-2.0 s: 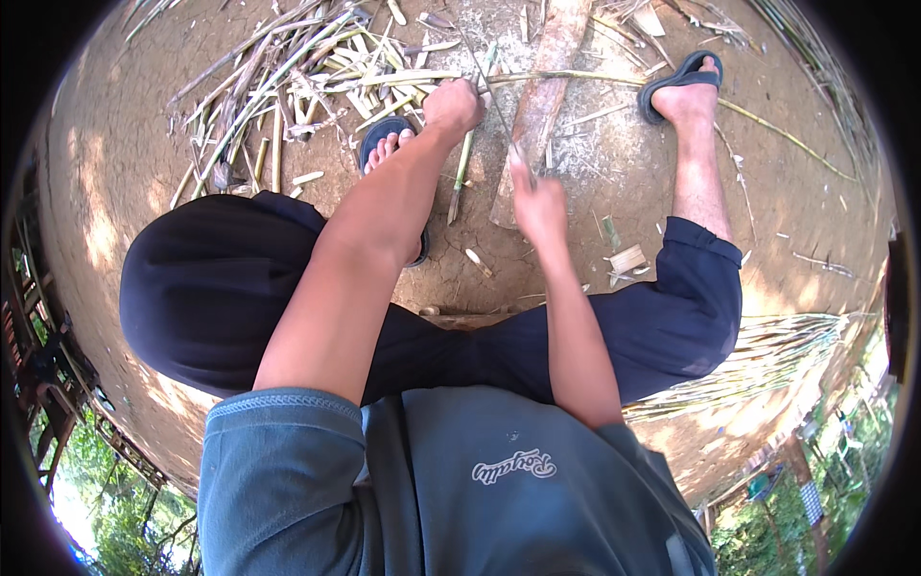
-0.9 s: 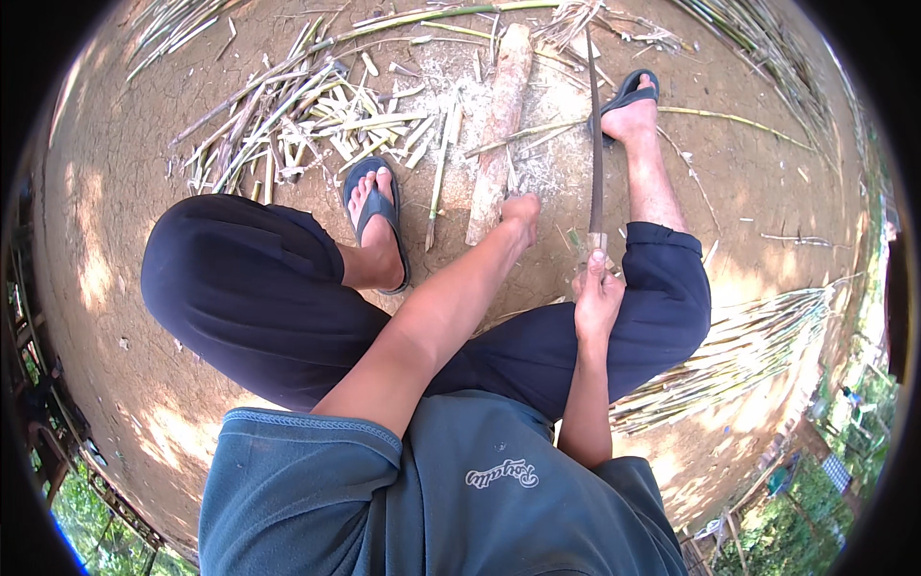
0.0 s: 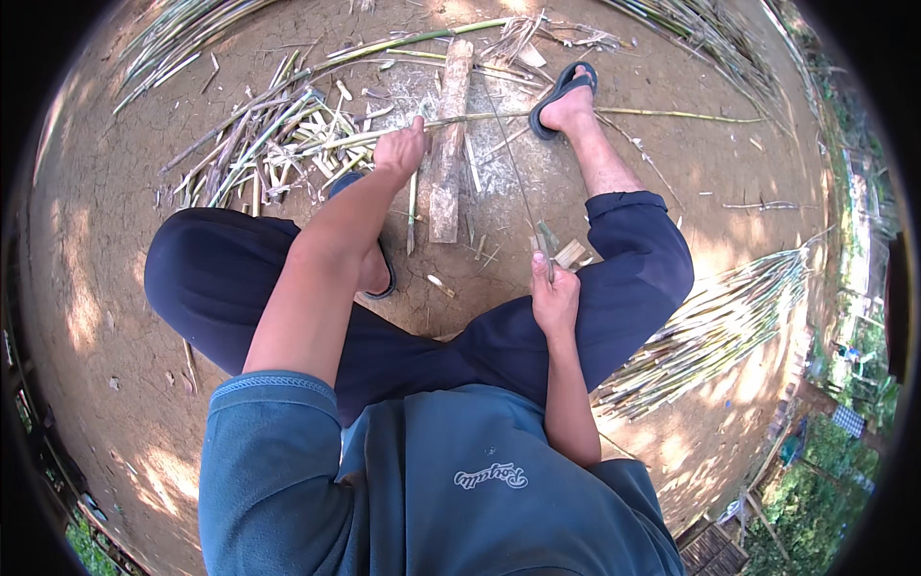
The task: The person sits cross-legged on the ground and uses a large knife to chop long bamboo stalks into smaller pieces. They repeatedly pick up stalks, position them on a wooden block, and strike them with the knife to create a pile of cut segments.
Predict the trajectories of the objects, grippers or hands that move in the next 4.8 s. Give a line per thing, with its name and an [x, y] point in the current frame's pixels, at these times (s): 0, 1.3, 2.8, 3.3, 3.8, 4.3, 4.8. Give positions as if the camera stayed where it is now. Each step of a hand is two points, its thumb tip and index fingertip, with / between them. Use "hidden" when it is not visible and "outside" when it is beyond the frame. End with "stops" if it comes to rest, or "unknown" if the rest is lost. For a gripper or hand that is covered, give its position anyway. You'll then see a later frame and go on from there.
curved hand saw: [524, 194] [543, 168] [729, 288] [773, 402] [699, 351] [754, 193] [699, 141]
thin yellowish bamboo stalk: [518, 114] [596, 91] [744, 259] [810, 372] hidden hidden hidden
green bamboo stalk with dry end: [317, 68] [317, 68] [317, 68] [317, 68] [317, 68] [317, 68] [363, 70]
left hand: [417, 137]/[413, 135] [531, 193]/[524, 202] [598, 319]/[576, 321] [626, 303]/[619, 309] [509, 160]/[494, 162] [340, 92]/[332, 79] [345, 96]/[337, 83]
right hand: [537, 252]/[542, 288] [554, 226]/[538, 267] [645, 275]/[641, 288] [740, 389]/[733, 398] [687, 357]/[680, 368] [704, 246]/[707, 259] [691, 232]/[699, 245]

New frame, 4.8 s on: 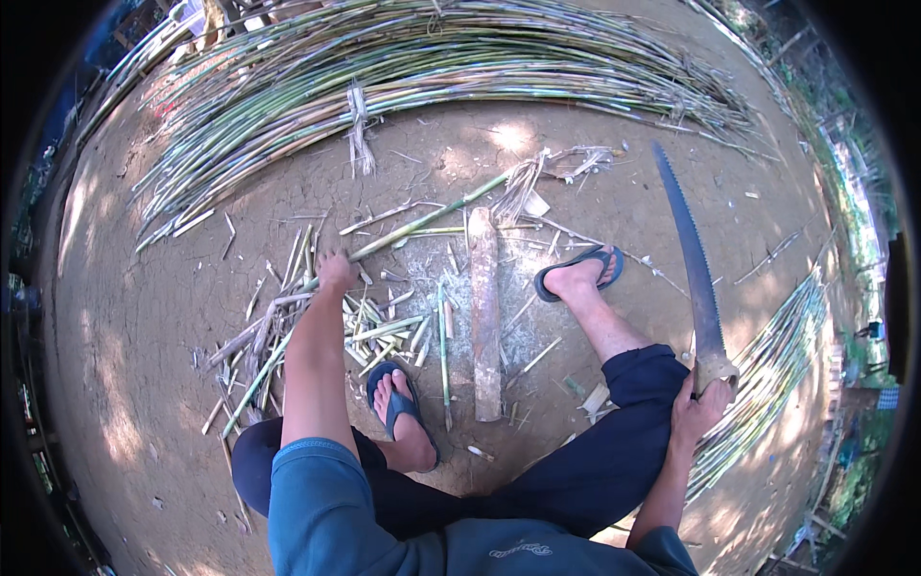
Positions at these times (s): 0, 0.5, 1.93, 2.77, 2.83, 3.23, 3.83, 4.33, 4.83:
curved hand saw: [698, 274] [731, 302] [785, 370] [767, 318] [768, 317] [760, 322] [761, 329] stops
green bamboo stalk with dry end: [367, 249] [293, 211] [207, 351] [232, 291] stops
left hand: [353, 268]/[343, 252] [296, 190]/[289, 168] [183, 361]/[160, 350] outside outside [662, 572]/[694, 556] outside/[614, 574] [545, 485]/[576, 448] [589, 471]/[618, 421]
right hand: [697, 372]/[706, 380] [690, 404]/[702, 408] [759, 393]/[748, 390] [743, 384]/[730, 391] [743, 385]/[731, 392] [743, 387]/[733, 393] [739, 392]/[728, 395] [745, 403]/[736, 403] [743, 398]/[733, 398]

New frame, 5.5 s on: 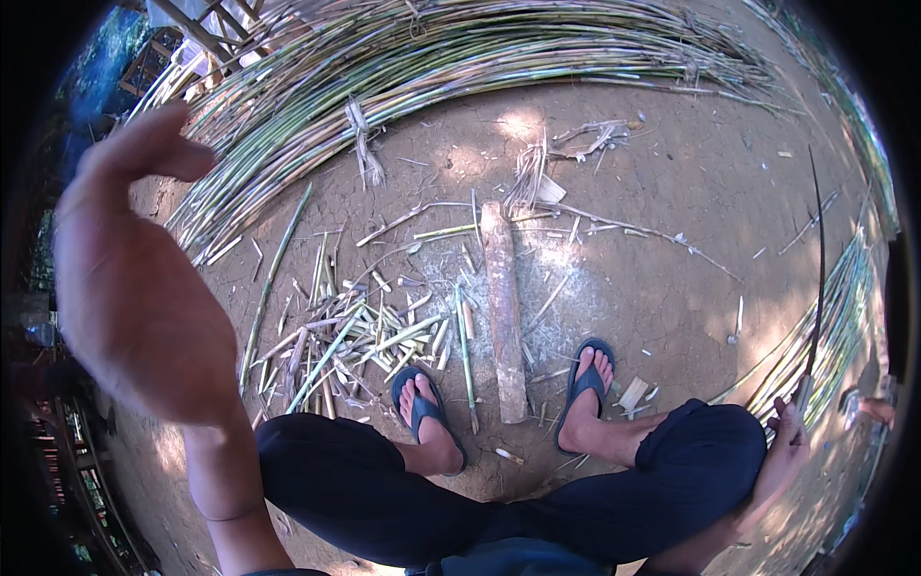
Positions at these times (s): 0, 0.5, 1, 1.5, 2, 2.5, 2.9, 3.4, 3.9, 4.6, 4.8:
curved hand saw: [820, 302] [740, 250] [667, 210] [645, 175] [634, 171] [635, 178] [635, 178] [632, 179] [623, 182] [687, 263] [745, 328]
tied bundle of bamboo stalks: [446, 84] [446, 84] [446, 84] [435, 87] [428, 112] [449, 140] [478, 138] stops
pair of green bamboo stalks: hidden hidden hidden hidden [400, 107] [400, 107] [402, 135] [385, 110] [340, 86] [458, 145] [537, 204]
left hand: [216, 188]/[228, 132] [497, 533]/[518, 516] [364, 214]/[367, 207] [376, 121]/[363, 90] [401, 160]/[384, 130] [427, 177]/[400, 163] [363, 180]/[350, 173] [332, 148]/[327, 139] [235, 77]/[223, 77] [386, 243]/[366, 254] [499, 245]/[478, 234]
right hand: [793, 405]/[783, 401] [762, 348]/[756, 354] [655, 260]/[665, 270] [625, 233]/[638, 244] [619, 227]/[633, 237] [620, 228]/[632, 237] [620, 231]/[631, 237] [619, 229]/[630, 235] [610, 235]/[619, 238] [640, 299]/[639, 307] [694, 334]/[683, 335]

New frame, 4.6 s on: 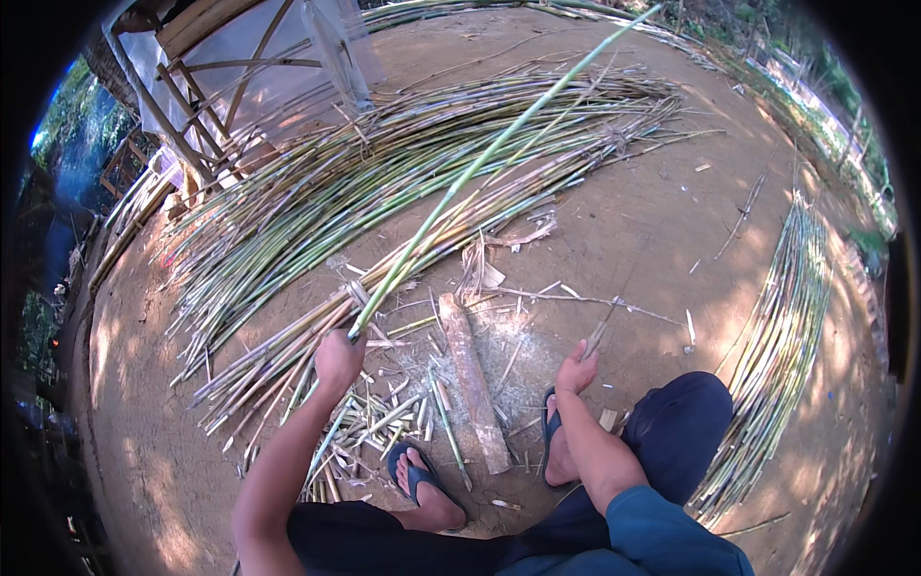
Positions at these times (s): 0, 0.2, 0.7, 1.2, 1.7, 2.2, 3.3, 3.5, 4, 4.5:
curved hand saw: [616, 300] [676, 329] [630, 312] [616, 309] [542, 371] [460, 448] [473, 418] [474, 427] [473, 430] [461, 430]
pair of green bamboo stalks: [410, 252] [478, 287] [451, 368] [441, 373] [440, 385] [462, 384] [464, 384] [466, 382] stops
left hand: [366, 335]/[351, 346] [454, 325]/[437, 320] [381, 398]/[364, 386] [410, 402]/[404, 396] [401, 416]/[386, 407] [433, 411]/[425, 401] [414, 381]/[426, 397] [404, 374]/[428, 387] [442, 413]/[427, 407] [437, 411]/[425, 408]
right hand: [583, 342]/[586, 350] [631, 351]/[625, 357] [601, 395]/[592, 390] [593, 398]/[586, 392] [557, 468]/[555, 464] [503, 502]/[505, 502] [500, 476]/[509, 481] [500, 479]/[512, 484] [500, 477]/[500, 478] [493, 478]/[496, 482]

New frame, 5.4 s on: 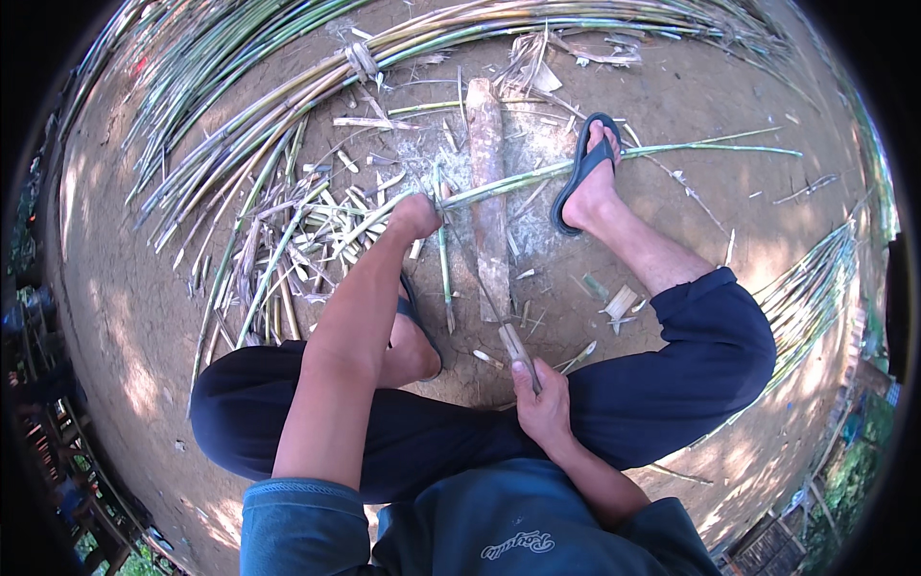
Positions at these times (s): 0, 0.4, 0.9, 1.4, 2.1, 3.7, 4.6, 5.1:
curved hand saw: [484, 288] [476, 273] [463, 239] [457, 223] [468, 258] [492, 276] [488, 269] [492, 248]
pair of green bamboo stalks: [482, 192] [484, 191] [482, 190] [481, 188] [475, 190] [476, 183] [466, 179] [464, 170]
left hand: [434, 222]/[424, 218] [433, 219]/[423, 219] [437, 218]/[425, 216] [435, 212]/[422, 212] [437, 216]/[425, 211] [439, 216]/[424, 210] [428, 218]/[419, 216] [424, 203]/[416, 200]
right hand: [515, 360]/[529, 384] [510, 348]/[526, 373] [494, 310]/[506, 334] [488, 285]/[499, 309] [506, 331]/[513, 354] [529, 352]/[532, 365] [529, 344]/[529, 350] [536, 325]/[541, 345]

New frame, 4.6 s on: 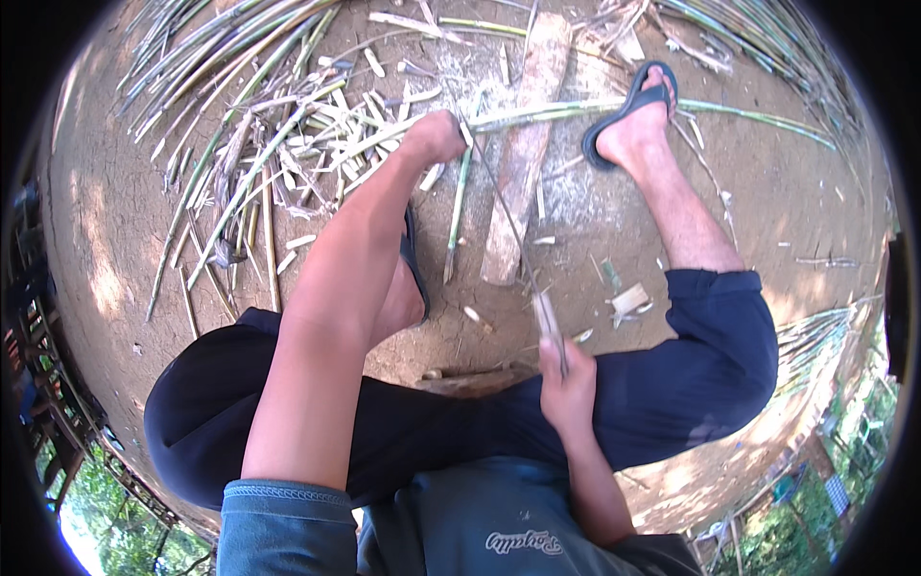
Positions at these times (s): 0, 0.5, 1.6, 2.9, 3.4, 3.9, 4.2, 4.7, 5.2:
curved hand saw: [515, 230] [525, 208] [518, 185] [518, 194] [517, 162] [504, 168] [496, 174] [518, 221] [521, 219]
pair of green bamboo stalks: [511, 118] [509, 108] [526, 96] [548, 97] [544, 90] [541, 93] [539, 97] [537, 93] [545, 92]
left hand: [455, 148]/[445, 142] [456, 130]/[447, 124] [454, 124]/[441, 119] [441, 88]/[430, 115] [437, 87]/[428, 115] [435, 89]/[429, 114] [439, 89]/[433, 115] [425, 98]/[409, 97] [455, 120]/[438, 118]
right hand: [539, 331]/[534, 335] [550, 311]/[547, 332] [571, 299]/[572, 330] [573, 297]/[577, 326] [582, 269]/[587, 312] [548, 257]/[550, 288] [541, 262]/[550, 293] [568, 336]/[582, 369] [569, 337]/[580, 369]

